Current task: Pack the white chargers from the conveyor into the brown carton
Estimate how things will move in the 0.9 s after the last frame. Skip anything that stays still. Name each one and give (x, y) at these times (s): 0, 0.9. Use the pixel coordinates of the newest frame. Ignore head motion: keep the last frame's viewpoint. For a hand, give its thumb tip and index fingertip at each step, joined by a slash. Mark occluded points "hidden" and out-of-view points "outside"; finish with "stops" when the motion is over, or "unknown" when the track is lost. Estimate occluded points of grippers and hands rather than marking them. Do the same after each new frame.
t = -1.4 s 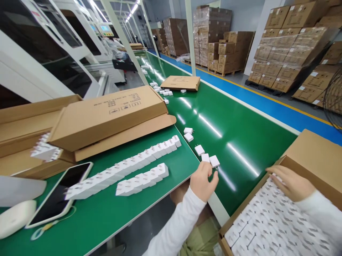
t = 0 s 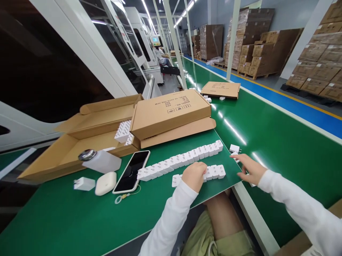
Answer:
pair of white chargers: (235, 151) (247, 163)
left hand: (196, 175)/(203, 178) (210, 180)/(210, 170)
right hand: (239, 177)/(231, 160) (246, 169)/(245, 160)

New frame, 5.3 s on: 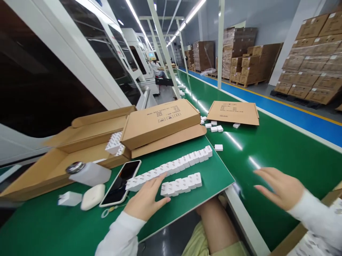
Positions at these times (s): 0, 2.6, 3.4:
left hand: (167, 195)/(167, 175) (200, 181)/(203, 176) outside
right hand: (261, 187)/(256, 174) outside/(334, 235) outside

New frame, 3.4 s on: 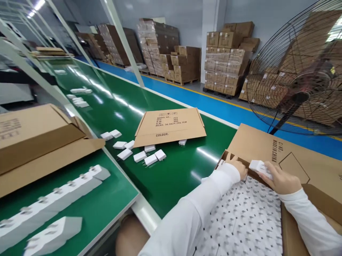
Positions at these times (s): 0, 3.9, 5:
white charger: hidden (167, 199) (173, 207)
small bunch of white chargers: hidden (201, 183) (152, 185)
left hand: (248, 169)/(245, 172) (167, 210)/(165, 193) (170, 218)/(168, 207)
right hand: (260, 171)/(266, 163) (201, 188)/(203, 181) (146, 192)/(147, 180)

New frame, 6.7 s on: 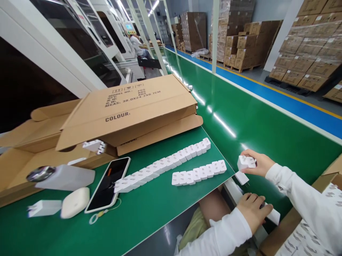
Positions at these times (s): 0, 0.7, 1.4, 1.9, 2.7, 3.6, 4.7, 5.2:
stack of four white chargers: hidden hidden (220, 167) (315, 201) outside outside outside hidden
white charger: (273, 215) (272, 217) (230, 209) (219, 168) outside outside hidden hidden
white charger: (242, 178) (242, 178) (242, 178) (242, 178) hidden hidden hidden (274, 217)
pair of white chargers: (246, 163) (230, 165) hidden hidden hidden hidden hidden hidden
left hand: (268, 222)/(273, 207) (273, 226)/(270, 207) (229, 218)/(230, 201) (218, 167)/(221, 165) outside outside outside (268, 221)/(279, 213)
right hand: (244, 170)/(241, 158) (228, 173)/(221, 156) (219, 173)/(217, 162) (331, 192)/(298, 182) outside outside outside outside

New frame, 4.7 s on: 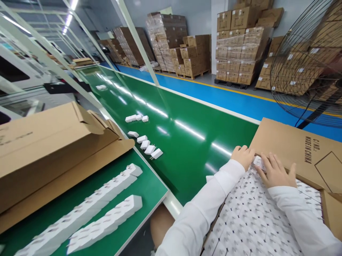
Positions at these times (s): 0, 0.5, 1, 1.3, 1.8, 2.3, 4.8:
short row of white chargers: (105, 224) (105, 224) (105, 224) (110, 220) (67, 250) outside outside
white charger: hidden (206, 217) outside outside outside outside outside
left hand: (252, 157)/(254, 156) (205, 224)/(213, 209) outside outside/(52, 252) outside outside (93, 228)/(96, 210)
right hand: (257, 166)/(262, 155) (257, 163)/(258, 154) (157, 202)/(165, 198) (137, 210)/(150, 201) (87, 244)/(117, 213) outside/(86, 225) (137, 187)/(151, 182)

